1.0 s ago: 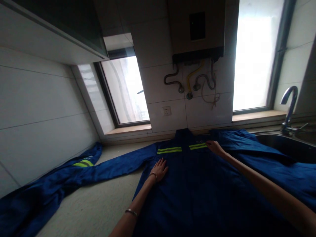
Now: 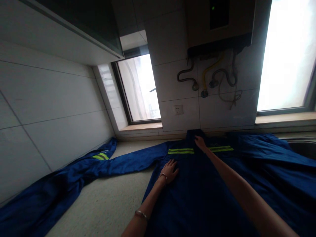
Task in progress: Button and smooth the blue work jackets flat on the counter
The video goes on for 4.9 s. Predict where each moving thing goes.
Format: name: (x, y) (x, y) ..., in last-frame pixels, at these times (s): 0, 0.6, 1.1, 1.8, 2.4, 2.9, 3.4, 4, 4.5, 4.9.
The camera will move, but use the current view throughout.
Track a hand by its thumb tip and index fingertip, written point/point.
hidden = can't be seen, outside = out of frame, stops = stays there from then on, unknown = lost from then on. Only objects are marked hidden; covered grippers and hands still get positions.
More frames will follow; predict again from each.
blue work jacket with yellow stripes: (201, 184) (202, 187) (202, 188) (201, 190) (202, 189) (203, 187) (203, 190) stops
left hand: (178, 169)/(177, 162) (177, 168)/(176, 163) (176, 169)/(177, 163) (176, 168)/(177, 163) (179, 162)/(178, 156) (188, 151)/(190, 149) unknown
right hand: (193, 138)/(192, 135) (199, 142)/(195, 140) unknown

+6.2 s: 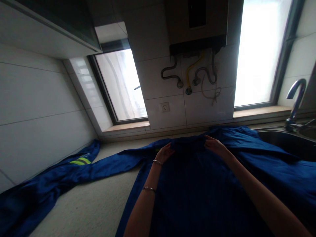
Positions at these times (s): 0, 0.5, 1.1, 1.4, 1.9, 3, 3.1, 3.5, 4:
blue work jacket with yellow stripes: (187, 183) (187, 180) (186, 179) stops
left hand: (171, 147)/(171, 144) (184, 149)/(187, 145) (177, 137)/(179, 135) (175, 137)/(175, 136) (174, 135)/(174, 139) (173, 132)/(173, 132) (173, 132)/(173, 132) (183, 134)/(184, 132) (190, 140)/(192, 139)
right hand: (207, 142)/(205, 136) (207, 141)/(204, 134) (192, 139)/(191, 135) (193, 130)/(191, 130) (177, 143)/(176, 144) (194, 139)/(195, 141) (194, 139)/(194, 140) (195, 134)/(193, 133) (196, 130)/(191, 128)

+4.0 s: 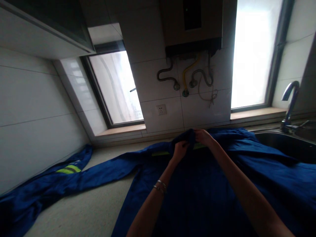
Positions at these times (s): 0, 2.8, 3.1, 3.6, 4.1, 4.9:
blue work jacket with yellow stripes: (184, 184) (184, 181) stops
left hand: (188, 144)/(189, 143) (175, 155)/(172, 150) (175, 155)/(172, 150) (175, 155)/(172, 151) (175, 155)/(173, 150) (173, 152)/(171, 149)
right hand: (194, 133)/(189, 131) (178, 142)/(179, 140) (175, 147)/(176, 144) (172, 135)/(174, 136) (173, 137)/(173, 135) (179, 134)/(180, 134)

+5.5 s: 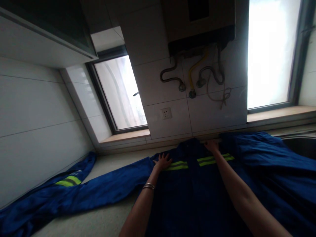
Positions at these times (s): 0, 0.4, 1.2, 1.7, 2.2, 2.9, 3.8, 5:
left hand: (172, 160)/(169, 154) (181, 145)/(180, 146) unknown
right hand: (206, 144)/(205, 144) (195, 141)/(196, 138) (194, 135)/(194, 133) (199, 142)/(198, 141) (196, 141)/(196, 144) (199, 140)/(198, 139) (187, 142)/(188, 145) (180, 145)/(183, 143)

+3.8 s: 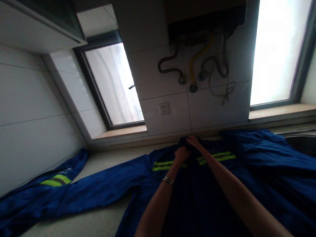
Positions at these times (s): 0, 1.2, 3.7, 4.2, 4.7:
blue work jacket with yellow stripes: (195, 194) (195, 195) (194, 202) stops
left hand: (189, 151)/(186, 152) (177, 154)/(174, 148) (188, 155)/(189, 150) (197, 162)/(195, 154) (194, 161)/(194, 155)
right hand: (186, 139)/(187, 142) (178, 142)/(181, 140) (201, 142)/(202, 141) (201, 145)/(200, 142) unknown

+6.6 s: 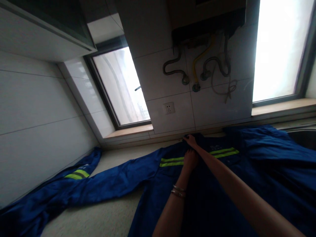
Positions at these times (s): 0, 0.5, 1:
right hand: (185, 137)/(186, 137) (200, 143)/(200, 139) (199, 140)/(199, 136)

